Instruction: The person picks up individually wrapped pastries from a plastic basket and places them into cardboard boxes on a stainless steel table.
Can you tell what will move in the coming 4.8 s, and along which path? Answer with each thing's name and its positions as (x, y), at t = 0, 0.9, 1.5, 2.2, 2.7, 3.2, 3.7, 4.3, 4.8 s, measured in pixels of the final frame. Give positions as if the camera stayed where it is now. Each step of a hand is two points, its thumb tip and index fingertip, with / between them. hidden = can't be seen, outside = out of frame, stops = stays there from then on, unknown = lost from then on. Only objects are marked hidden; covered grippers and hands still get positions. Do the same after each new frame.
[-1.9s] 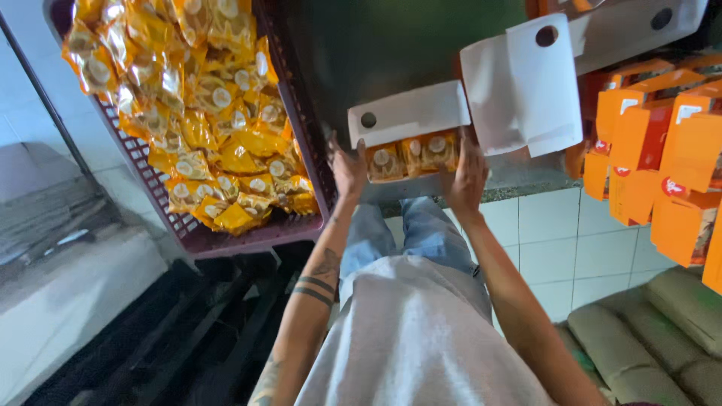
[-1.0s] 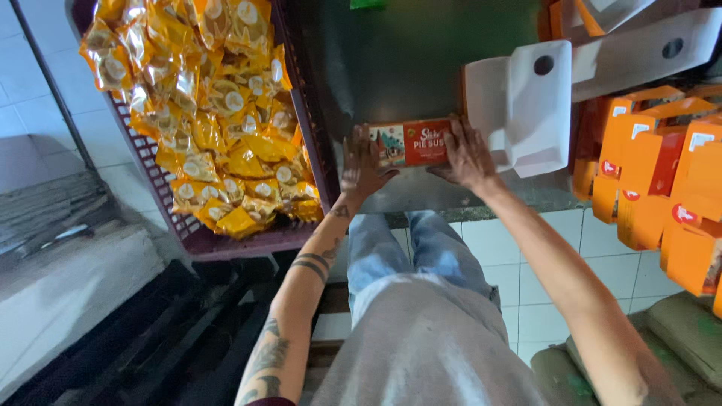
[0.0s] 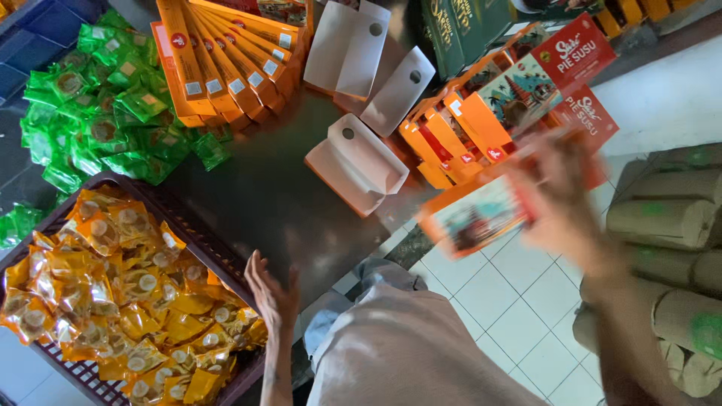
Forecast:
orange pie susu box: (496, 209) (438, 183) stops
orange pie susu box: (357, 164) (346, 166) (342, 188) (317, 238) (310, 226) stops
orange pie susu box: (350, 48) (350, 48) (350, 48) (350, 48) (350, 48) (345, 61) (348, 66) stops
left hand: (296, 271)/(258, 256) (322, 270)/(296, 254) (321, 269)/(300, 259) (321, 269)/(310, 258) (297, 282)/(282, 285) (297, 274)/(274, 273) (274, 276)/(269, 272) (151, 355)/(157, 343) (102, 326)/(78, 319)
right hand: (526, 214)/(497, 175) (354, 227)/(347, 203) (346, 240)/(343, 237) (320, 248)/(332, 224) (307, 174)/(307, 158) (357, 100)/(353, 88) (289, 224)/(279, 208) (141, 289)/(144, 273) (137, 290)/(137, 287)

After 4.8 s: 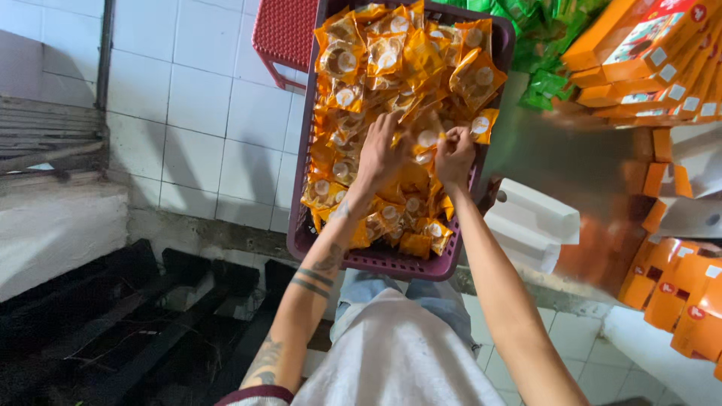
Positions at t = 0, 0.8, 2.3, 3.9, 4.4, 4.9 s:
bunch of yellow wrapped pastries: (424, 141) (393, 184) (508, 214) (517, 228) (510, 229) (510, 229)
left hand: (410, 141)/(405, 117) (367, 185)/(375, 192) (497, 210)/(480, 194) (521, 238)/(499, 223) (426, 195)/(422, 176) (394, 172)/(431, 188)
right hand: (442, 142)/(448, 141) (426, 169)/(434, 165) (517, 245)/(536, 237) (523, 226)/(526, 226) (439, 187)/(454, 172) (432, 196)/(429, 200)

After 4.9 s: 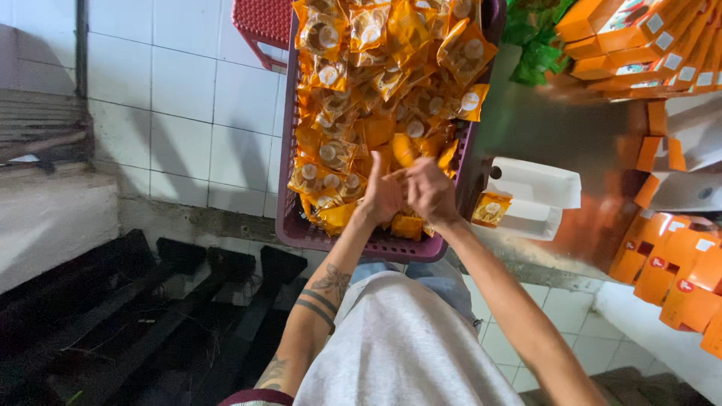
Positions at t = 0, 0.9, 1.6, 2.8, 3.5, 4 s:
bunch of yellow wrapped pastries: (402, 164) (364, 166) (426, 189) (514, 219) (512, 225) (512, 225)
left hand: (374, 154)/(415, 170) (366, 150)/(370, 137) (421, 156)/(428, 159) (503, 243)/(527, 212) (503, 227)/(505, 196) (402, 141)/(384, 116)
right hand: (415, 178)/(412, 182) (441, 112)/(443, 113) (446, 177)/(443, 174) (536, 211)/(534, 216) (532, 181)/(547, 175) (383, 71)/outside

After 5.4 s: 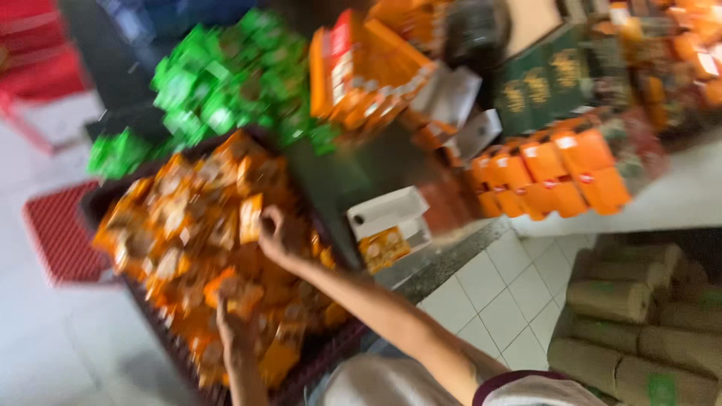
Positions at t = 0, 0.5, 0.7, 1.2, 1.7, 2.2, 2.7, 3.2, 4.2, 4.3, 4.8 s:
orange pie susu box: (390, 228) (390, 228) (390, 228) (390, 228) (397, 228) (395, 223) (389, 222) (394, 224) (464, 207) stops
orange pie susu box: (444, 99) (444, 99) (444, 99) hidden hidden hidden hidden hidden (452, 110) (468, 108) (398, 220)
bunch of yellow wrapped pastries: (231, 291) (334, 278) (359, 281) (433, 236) (426, 227) hidden hidden hidden hidden hidden hidden
left hand: (217, 299)/(230, 288) (317, 268)/(350, 272) (360, 277)/(373, 270) (414, 271)/(404, 243) (381, 230)/(352, 221) (376, 248)/(378, 223) (384, 248)/(374, 209) (393, 230)/(383, 207) (403, 274)/(385, 256) (397, 287)/(377, 273) (338, 331)/(309, 333)
right hand: (255, 224)/(259, 230) (343, 321)/(337, 259) (370, 309)/(361, 254) (423, 241)/(430, 240) (429, 216)/(434, 205) (426, 213)/(418, 201) (414, 229)/(407, 200) (420, 216)/(412, 196) (470, 111)/(475, 112) (464, 126)/(487, 122) (410, 188)/(409, 173)

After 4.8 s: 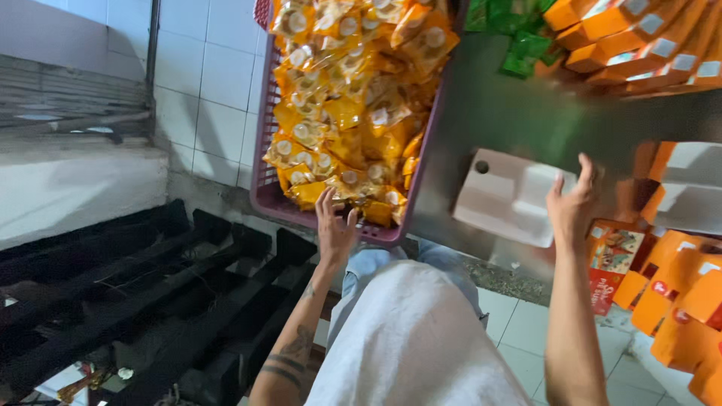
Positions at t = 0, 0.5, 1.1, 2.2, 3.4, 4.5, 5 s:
bunch of yellow wrapped pastries: hidden (305, 150) (340, 164) (301, 178) (504, 210) (468, 205) (468, 205)
left hand: (354, 214)/(337, 193) (293, 159)/(276, 148) (306, 148)/(329, 156) (259, 151)/(300, 152) (481, 188)/(468, 198) (311, 200)/(306, 173) (332, 160)/(364, 176)
right hand: (557, 178)/(575, 161) (299, 129)/(324, 111) (336, 171)/(350, 167) (303, 114)/(313, 121) (500, 202)/(507, 206) (323, 198)/(334, 187) (325, 194)/(331, 160)

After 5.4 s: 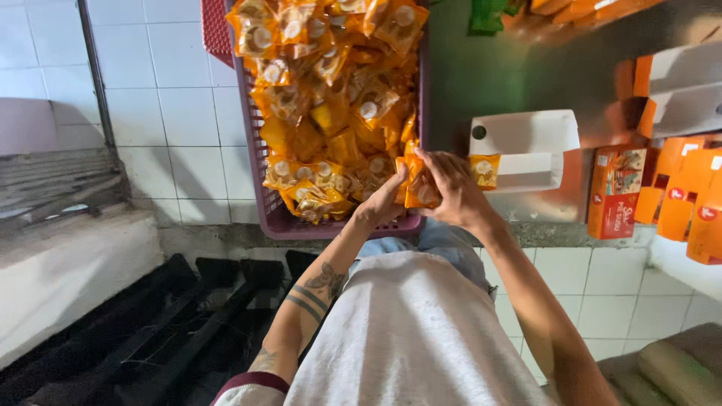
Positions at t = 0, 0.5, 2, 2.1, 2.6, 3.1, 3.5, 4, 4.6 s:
bunch of yellow wrapped pastries: (417, 183) (511, 177) (502, 171) stops
bunch of yellow wrapped pastries: hidden hidden (309, 176) (309, 176) (302, 182) (306, 173) (302, 169) (305, 160) (354, 164)
left hand: (403, 161)/(434, 171) (507, 163)/(498, 149) (290, 184)/(274, 162) (296, 185)/(283, 161) (287, 179)/(281, 177) (276, 172)/(273, 162) (268, 164)/(279, 161) (278, 162)/(283, 156) (324, 147)/(355, 155)
right hand: (413, 223)/(415, 153) (506, 185)/(508, 182) (327, 177)/(332, 163) (312, 177)/(321, 161) (317, 174)/(327, 168) (329, 171)/(335, 169) (317, 171)/(320, 173) (331, 173)/(334, 176) (365, 163)/(369, 178)

